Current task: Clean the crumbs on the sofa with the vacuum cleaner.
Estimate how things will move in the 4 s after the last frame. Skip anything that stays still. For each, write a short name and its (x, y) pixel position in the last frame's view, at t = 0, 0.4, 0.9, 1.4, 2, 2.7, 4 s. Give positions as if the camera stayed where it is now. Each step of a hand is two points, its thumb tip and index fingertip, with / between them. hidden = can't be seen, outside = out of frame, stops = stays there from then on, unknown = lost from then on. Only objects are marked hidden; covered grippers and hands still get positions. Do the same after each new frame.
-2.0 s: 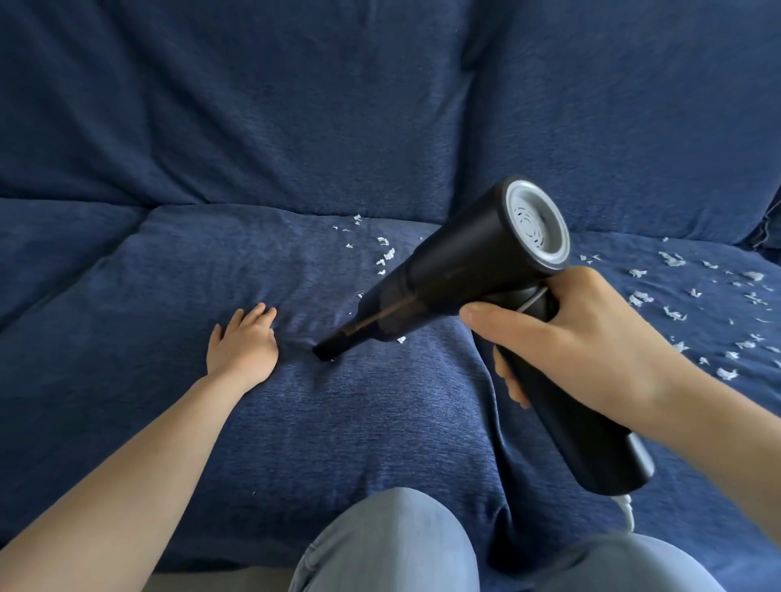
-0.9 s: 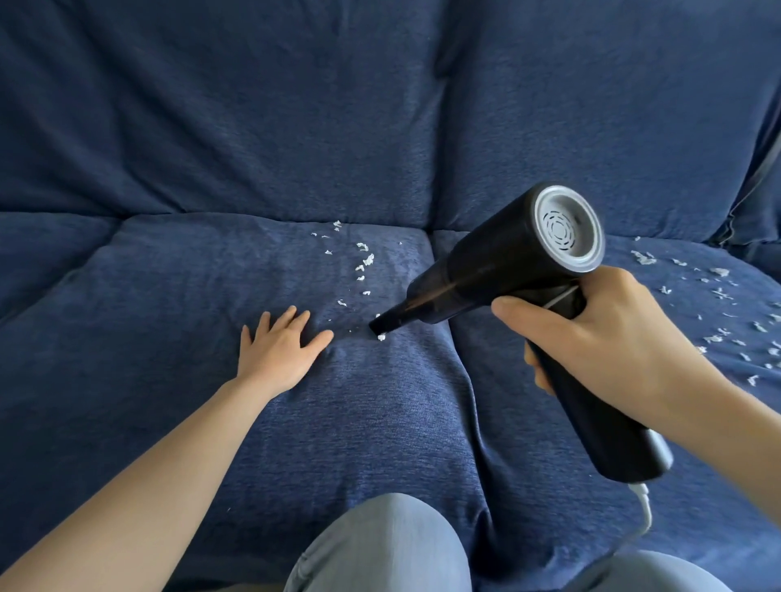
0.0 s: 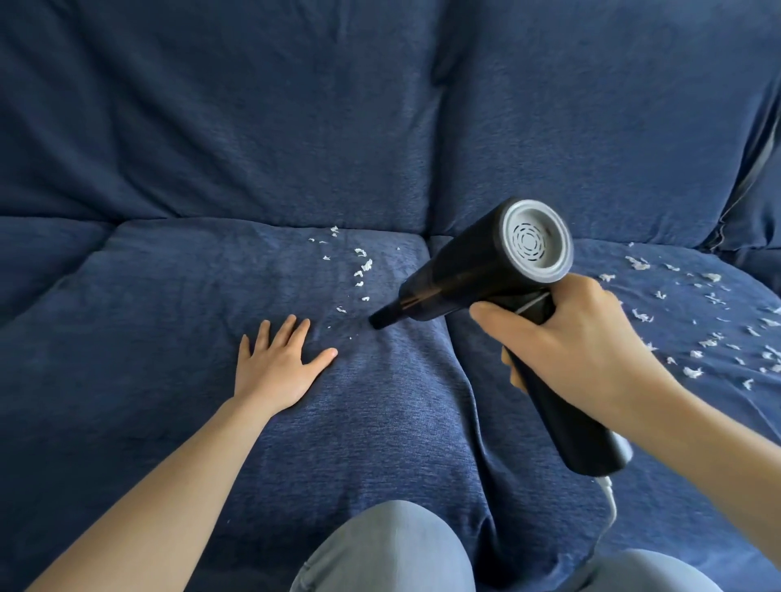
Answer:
black handheld vacuum cleaner: (500, 281) (476, 282) (449, 264) (479, 242) (492, 239) (455, 215) (373, 190)
left hand: (333, 347)/(306, 316) (334, 348)/(306, 316) (333, 349)/(306, 316) (332, 348)/(305, 315) (346, 333)/(317, 302) (351, 301)/(330, 276) (341, 298)/(328, 276)
right hand: (480, 304)/(511, 338) (458, 308)/(488, 337) (433, 286)/(461, 318) (459, 262)/(482, 290) (473, 260)/(498, 296) (441, 229)/(459, 254) (365, 197)/(375, 209)

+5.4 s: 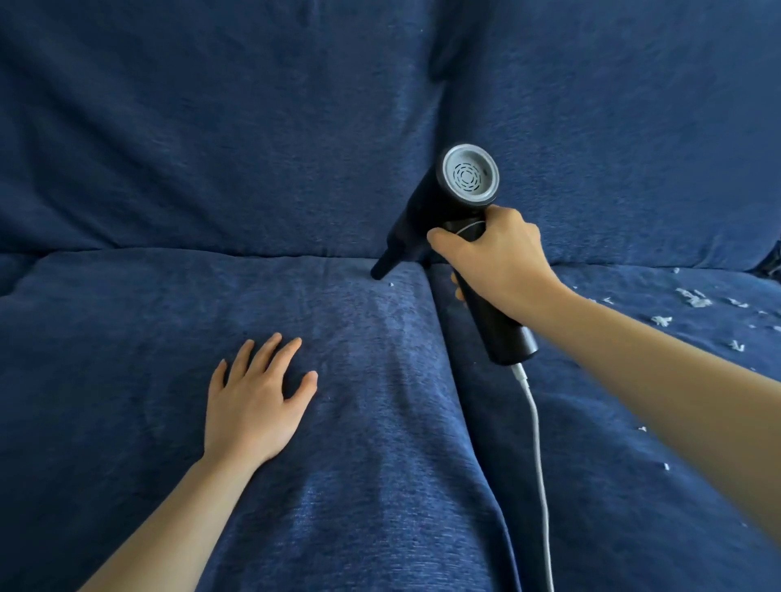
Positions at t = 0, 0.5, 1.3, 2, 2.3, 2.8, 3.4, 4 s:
black handheld vacuum cleaner: (451, 217) (547, 238) outside (780, 257) (774, 246) outside outside outside
left hand: (310, 370)/(294, 336) (328, 373)/(304, 340) (391, 424)/(365, 382) (577, 398)/(528, 360) (592, 404)/(561, 366) (592, 406)/(561, 368) (588, 407)/(561, 370) (584, 405)/(558, 367)
right hand: (433, 227)/(452, 247) (531, 255)/(543, 274) outside (754, 270)/outside (749, 255)/(772, 277) outside outside outside

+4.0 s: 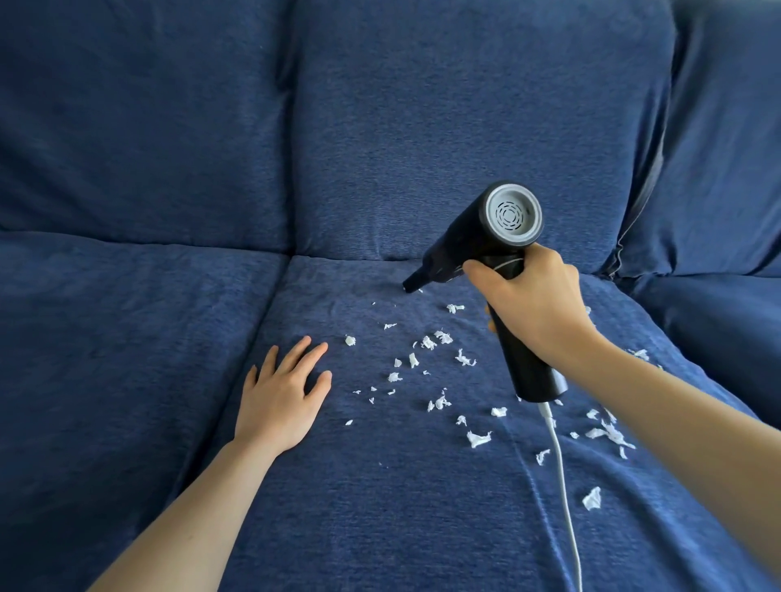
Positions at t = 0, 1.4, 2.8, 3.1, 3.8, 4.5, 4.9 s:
black handheld vacuum cleaner: (491, 251) (499, 279) (502, 303) (545, 295) (606, 285) (614, 319) (585, 326)
left hand: (324, 371)/(322, 341) (323, 375)/(319, 344) (316, 379)/(313, 349) (317, 381)/(310, 351) (316, 393)/(310, 359) (319, 404)/(310, 368) (318, 408)/(310, 371)
right hand: (472, 259)/(493, 281) (480, 294)/(502, 320) (476, 323)/(511, 354) (522, 310)/(551, 337) (578, 293)/(603, 324) (585, 331)/(614, 368) (561, 341)/(595, 375)

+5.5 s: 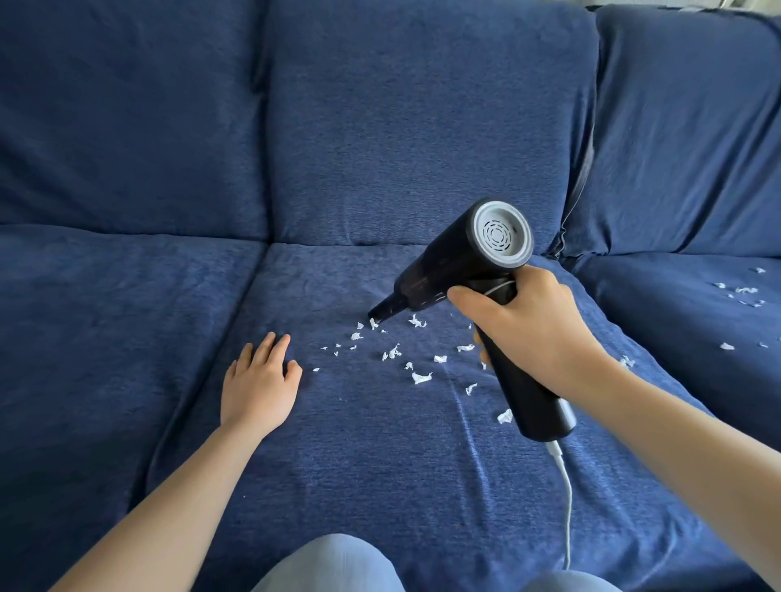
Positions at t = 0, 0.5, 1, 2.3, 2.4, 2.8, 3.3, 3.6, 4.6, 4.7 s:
black handheld vacuum cleaner: (473, 272) (455, 278) (441, 298) (466, 278) (470, 279) (551, 279) (602, 295) (603, 307) (681, 316) (665, 314)
left hand: (289, 360)/(282, 333) (290, 361)/(283, 334) (290, 363)/(283, 337) (285, 360)/(284, 335) (282, 361)/(283, 335) (319, 360)/(304, 339) (341, 371)/(325, 343) (340, 372)/(326, 344) (403, 363)/(388, 337) (417, 363)/(401, 336)
right hand: (455, 288)/(481, 313) (438, 298)/(466, 322) (423, 320)/(460, 349) (449, 299)/(482, 319) (455, 297)/(486, 317) (534, 298)/(566, 325) (583, 318)/(616, 351) (582, 336)/(624, 369) (660, 342)/(697, 372) (644, 338)/(680, 368)

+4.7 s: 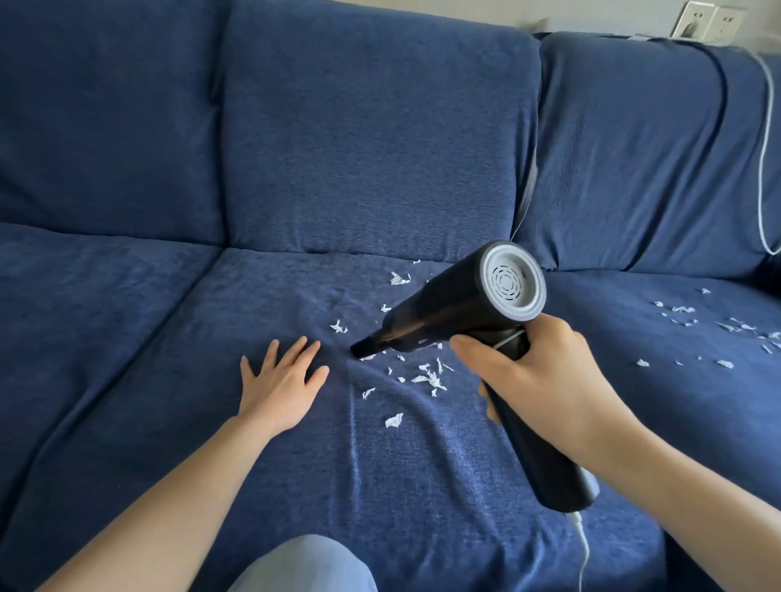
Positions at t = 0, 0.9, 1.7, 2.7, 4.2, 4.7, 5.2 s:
black handheld vacuum cleaner: (477, 317) (459, 293) (517, 312) (499, 294) (472, 238) (466, 232) (492, 237)
left hand: (321, 364)/(315, 337) (315, 365)/(314, 338) (316, 366)/(315, 339) (319, 345)/(317, 320) (316, 321)/(313, 299) (330, 311)/(325, 290) (327, 320)/(324, 302)
right hand: (457, 339)/(488, 368) (438, 308)/(465, 337) (496, 326)/(524, 361) (480, 307)/(502, 332) (456, 243)/(470, 258) (450, 234)/(464, 248) (476, 242)/(489, 258)

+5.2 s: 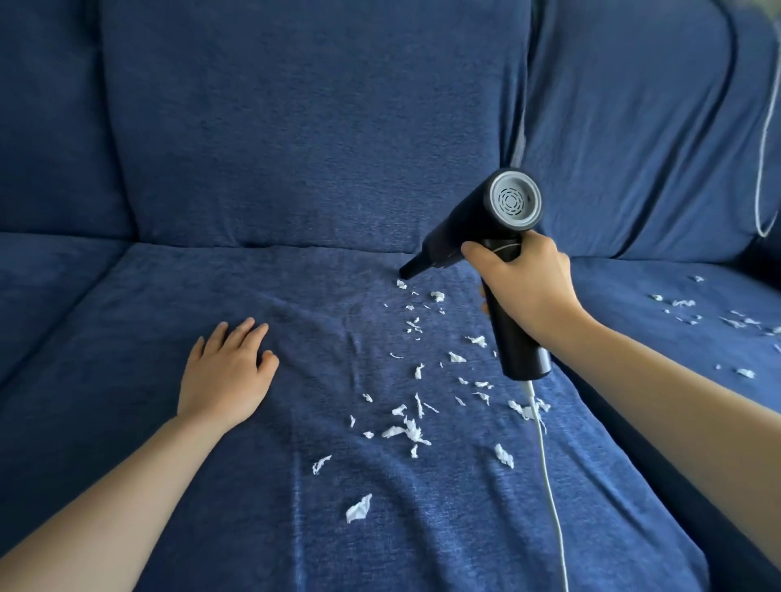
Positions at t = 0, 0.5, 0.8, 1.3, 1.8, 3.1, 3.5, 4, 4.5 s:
black handheld vacuum cleaner: (489, 233) (514, 243) (510, 249) (540, 251) (546, 249) (553, 266) (602, 270) (647, 287) (610, 288)
left hand: (265, 347)/(261, 319) (268, 385)/(265, 347) (268, 386)/(265, 348) (267, 387)/(264, 350) (268, 388)/(265, 350) (263, 389)/(262, 354) (264, 399)/(257, 362) (266, 402)/(260, 367) (270, 408)/(263, 370)
right hand: (467, 241)/(484, 263) (487, 247)/(506, 273) (483, 258)/(506, 283) (516, 260)/(528, 285) (517, 258)/(536, 284) (528, 277)/(553, 305) (575, 279)/(596, 309) (618, 301)/(631, 328) (579, 303)/(600, 331)

